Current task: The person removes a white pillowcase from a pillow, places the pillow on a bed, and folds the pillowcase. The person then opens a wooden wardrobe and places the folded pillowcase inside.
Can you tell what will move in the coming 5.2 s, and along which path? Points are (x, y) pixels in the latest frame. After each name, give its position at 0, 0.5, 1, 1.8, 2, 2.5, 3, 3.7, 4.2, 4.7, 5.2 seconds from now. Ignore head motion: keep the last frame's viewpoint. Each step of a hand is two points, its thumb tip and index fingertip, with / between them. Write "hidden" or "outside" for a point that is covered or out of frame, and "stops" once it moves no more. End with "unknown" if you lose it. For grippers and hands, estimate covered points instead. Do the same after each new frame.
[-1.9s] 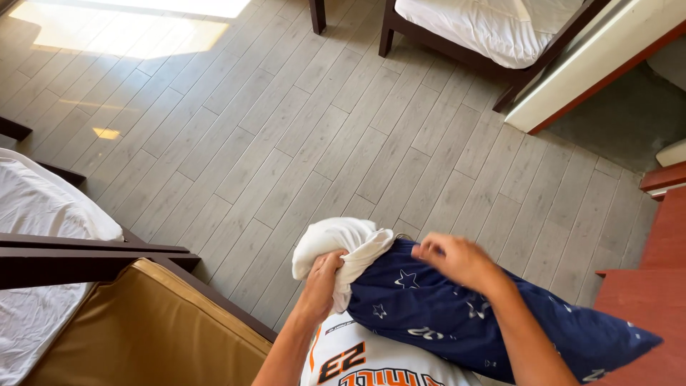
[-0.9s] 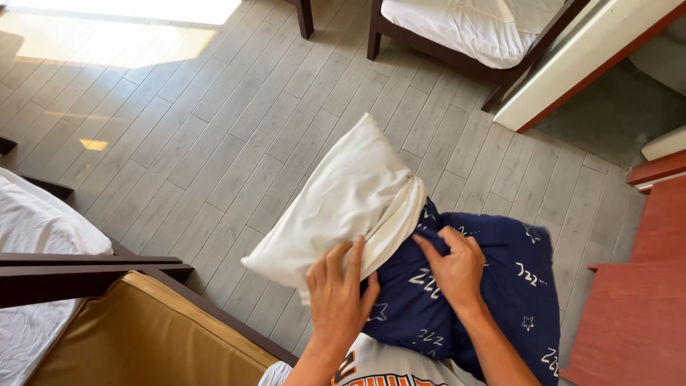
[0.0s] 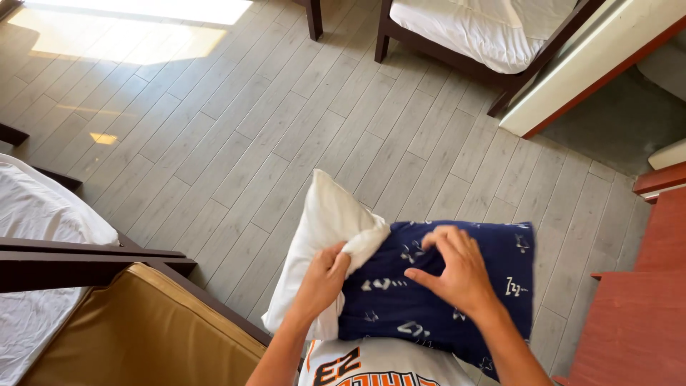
navy blue pillow with star pattern: (429, 284) (452, 287) (453, 298) (470, 310) (461, 307) (450, 297) (444, 277) (436, 281) (432, 290) (446, 291) (487, 288)
white pillowcase: (322, 241) (303, 245) (317, 262) (320, 270) (337, 257) (360, 234) (357, 226) (326, 279) (337, 284) (322, 303) (383, 253)
left hand: (349, 257)/(361, 260) (360, 257)/(354, 227) (337, 241)/(350, 237) (348, 264)/(340, 264) (351, 271)/(357, 268) (366, 273)/(350, 261) (341, 257)/(354, 238) (360, 269)/(352, 253) (335, 283)/(339, 272) (381, 291)/(364, 280) (398, 265)/(395, 261)
right hand: (401, 280)/(421, 246) (367, 285)/(385, 267) (388, 296)/(402, 242) (386, 311)/(400, 300) (402, 243)/(406, 243) (422, 233)/(438, 242) (408, 292)/(426, 301) (394, 301)/(409, 283) (371, 314)/(389, 284) (384, 345)/(393, 304) (418, 293)/(420, 266)

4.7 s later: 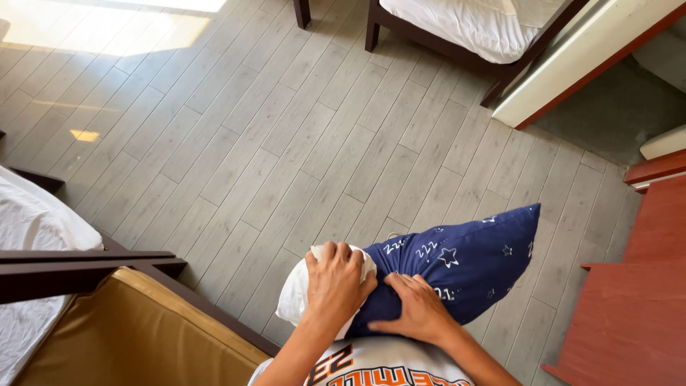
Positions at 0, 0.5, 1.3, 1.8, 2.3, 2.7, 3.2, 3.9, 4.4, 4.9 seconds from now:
navy blue pillow with star pattern: (437, 273) (482, 265) (465, 204) (449, 165) (470, 97) (511, 52) outside stops
white pillowcase: (313, 284) (375, 234) (384, 183) (328, 118) (334, 65) (325, 60) (367, 35) (394, 71) (395, 75) (369, 14)
left hand: (372, 273)/(355, 261) (390, 246)/(386, 242) (381, 182)/(393, 177) (285, 95)/(297, 101) (288, 58)/(293, 66) (306, 40)/(308, 53) (341, 52)/(342, 44) (395, 66)/(391, 56) (391, 67)/(398, 68) (340, 8)/(349, 7)
right hand: (375, 326)/(385, 286) (410, 275)/(412, 249) (439, 229)/(436, 189) (477, 156)/(470, 139) (521, 85)/(515, 83) (549, 2)/outside outside (412, 86)/(398, 78) (406, 80)/(399, 68) (438, 58)/(436, 48)

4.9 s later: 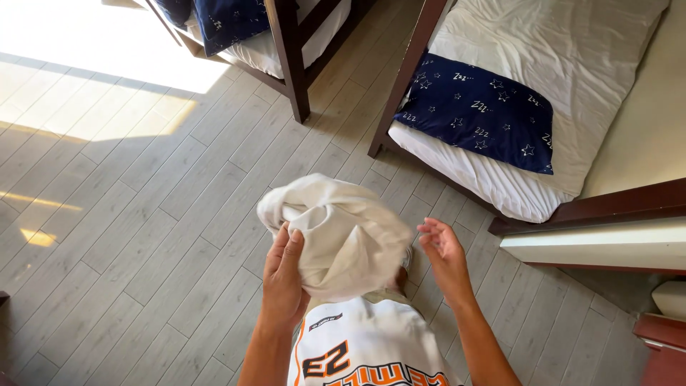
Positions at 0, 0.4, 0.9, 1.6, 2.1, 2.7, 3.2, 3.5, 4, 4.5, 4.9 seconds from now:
white pillowcase: (336, 236) (338, 237) (390, 260) (361, 238) (318, 251) (342, 259) (366, 270) (349, 247) (364, 243) (370, 255) (372, 239)
left hand: (299, 235)/(314, 219) (357, 242)/(364, 227) (357, 245)/(349, 222) (268, 221)/(281, 205) (335, 233)/(339, 221) (352, 261)/(325, 222) (340, 259)/(362, 253) (338, 234)/(344, 218) (334, 225)/(327, 212) (334, 234)/(323, 222) (295, 221)/(308, 215)
right hand: (421, 242)/(421, 223) (361, 284)/(358, 252) (411, 259)/(403, 239) (454, 226)/(444, 227) (354, 268)/(359, 234) (366, 251)/(364, 243) (366, 237)/(369, 226) (364, 273)/(366, 259) (396, 254)/(391, 250) (404, 267)/(399, 259) (438, 246)/(434, 240)

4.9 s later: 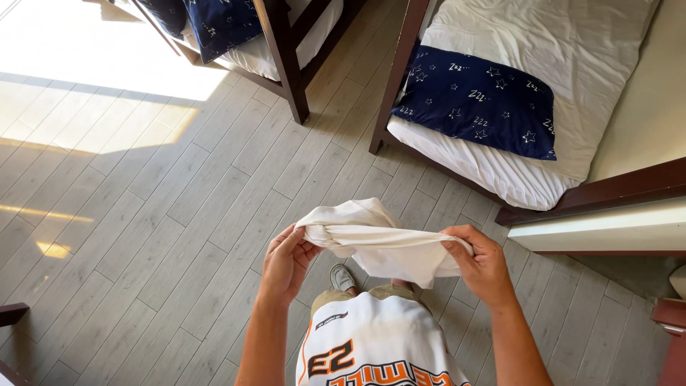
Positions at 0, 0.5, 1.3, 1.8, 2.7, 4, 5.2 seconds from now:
white pillowcase: (377, 241) (367, 245) (378, 254) (321, 252) (364, 259) (372, 248) (356, 231)
left hand: (299, 228)/(312, 221) (283, 225)/(296, 220) (299, 235)/(303, 232) (368, 269)/(368, 258) (323, 241)/(325, 229) (337, 232)/(333, 226) (325, 225)/(309, 211)
right hand: (444, 244)/(439, 238) (431, 248)/(427, 246) (471, 248)/(460, 259) (383, 276)/(383, 244) (379, 311)/(380, 306) (406, 252)/(392, 252) (375, 280)/(376, 239)

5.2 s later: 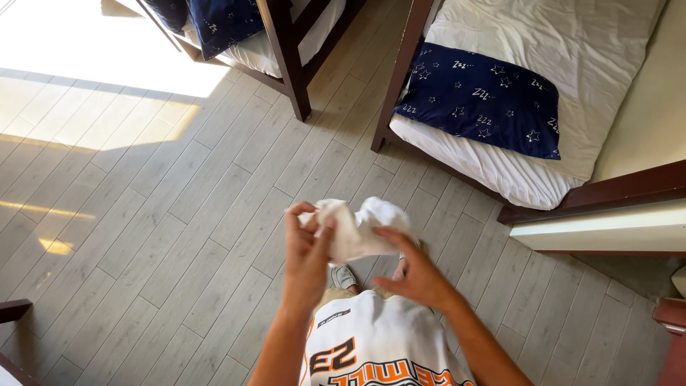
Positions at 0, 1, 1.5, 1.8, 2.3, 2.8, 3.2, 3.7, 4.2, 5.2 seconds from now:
white pillowcase: (359, 228) (400, 239) (384, 240) (352, 226) (378, 240) (380, 249) (371, 236) (370, 239) (386, 244) (394, 234)
left hand: (328, 222)/(311, 208) (348, 245)/(351, 239) (362, 255)/(351, 227) (365, 264)/(362, 236) (341, 254)/(348, 222) (367, 276)/(386, 220) (367, 241)/(349, 196) (275, 219)/(280, 218) (289, 229)/(298, 222) (317, 246)/(303, 226)
right hand: (378, 277)/(379, 236) (442, 221)/(423, 227) (440, 212)/(456, 202) (369, 276)/(379, 240) (413, 240)/(404, 238) (384, 261)/(390, 245) (415, 244)/(412, 247) (445, 239)/(445, 240) (472, 217)/(463, 217) (481, 218)/(483, 219)

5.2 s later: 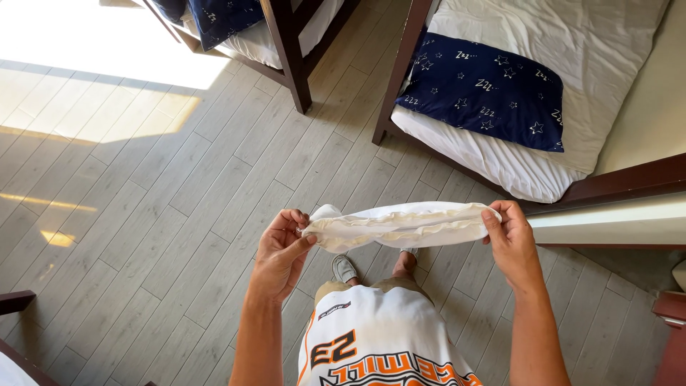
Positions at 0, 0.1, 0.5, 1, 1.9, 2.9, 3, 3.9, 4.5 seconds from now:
white pillowcase: (397, 225) (397, 226) (395, 235) (395, 236) (347, 250) (381, 230) (375, 232) (369, 243) (416, 223)
left hand: (319, 237)/(305, 217) (321, 236)/(305, 218) (328, 243)/(310, 232) (327, 255)/(317, 254) (358, 261)/(354, 254) (394, 261)/(387, 253) (391, 258)/(384, 252) (377, 247)/(376, 239) (321, 225)/(315, 211)
right hand: (485, 210)/(487, 211) (483, 214)/(486, 213) (475, 232)/(475, 225) (464, 242)/(463, 229) (376, 257)/(380, 259) (404, 262)/(409, 272) (404, 262)/(408, 271) (394, 249)/(385, 234) (518, 208)/(521, 205)

